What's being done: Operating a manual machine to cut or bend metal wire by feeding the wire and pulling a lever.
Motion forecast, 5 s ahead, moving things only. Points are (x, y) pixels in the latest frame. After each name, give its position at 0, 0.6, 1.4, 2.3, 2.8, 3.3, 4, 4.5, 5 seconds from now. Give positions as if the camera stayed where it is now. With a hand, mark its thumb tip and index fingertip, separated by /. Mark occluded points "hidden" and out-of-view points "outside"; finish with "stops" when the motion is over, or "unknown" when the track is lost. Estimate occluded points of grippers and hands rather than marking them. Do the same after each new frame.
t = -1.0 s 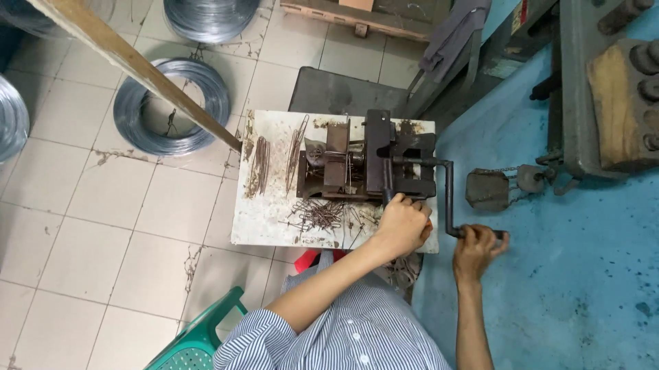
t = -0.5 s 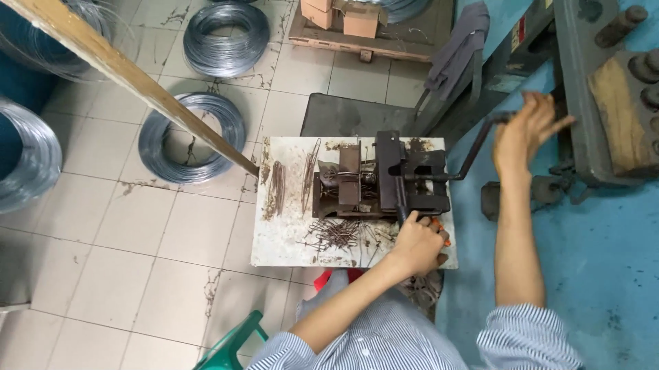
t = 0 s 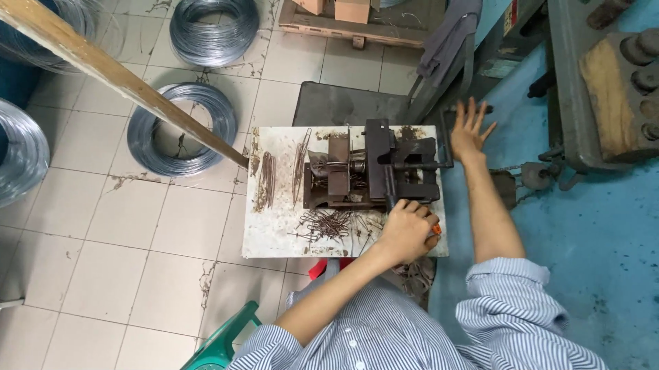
black metal crank handle: (446, 139) (445, 192) (476, 147) (446, 178) (468, 193) (471, 134) (444, 160) (446, 188) (447, 181)
left hand: (436, 239)/(432, 222) (430, 230)/(427, 214) (442, 238)/(433, 219) (438, 229)/(434, 215) (434, 234)/(433, 219) (438, 240)/(431, 220) (434, 232)/(432, 216) (433, 228)/(431, 212) (437, 221)/(440, 209)
right hand: (457, 129)/(460, 101) (452, 218)/(453, 211) (527, 136)/(526, 122) (443, 212)/(446, 193) (498, 210)/(501, 212) (495, 114)/(517, 92) (436, 160)/(441, 142) (453, 227)/(449, 211) (455, 204)/(455, 186)

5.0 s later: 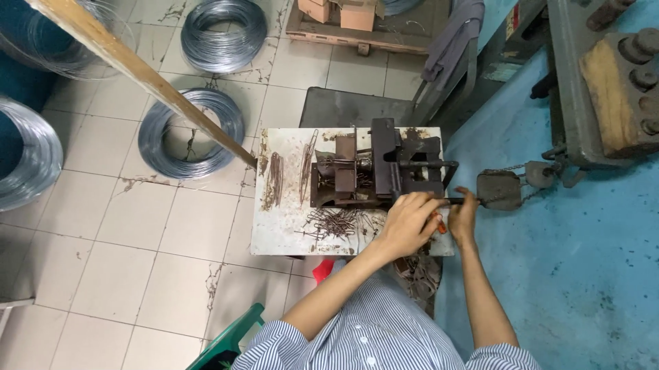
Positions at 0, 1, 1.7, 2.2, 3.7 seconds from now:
black metal crank handle: (449, 181) (461, 169) stops
black lever with metal plate: (391, 165) (397, 133) (376, 70) stops
left hand: (439, 218)/(442, 207) (360, 168)/(353, 144) (363, 168)/(355, 142) (360, 171)/(355, 143) (358, 165)/(366, 168)
right hand: (457, 205)/(457, 187) (392, 130)/(406, 120) (372, 21)/(388, 16) (432, 116)/(437, 118) (406, 146)/(407, 141)

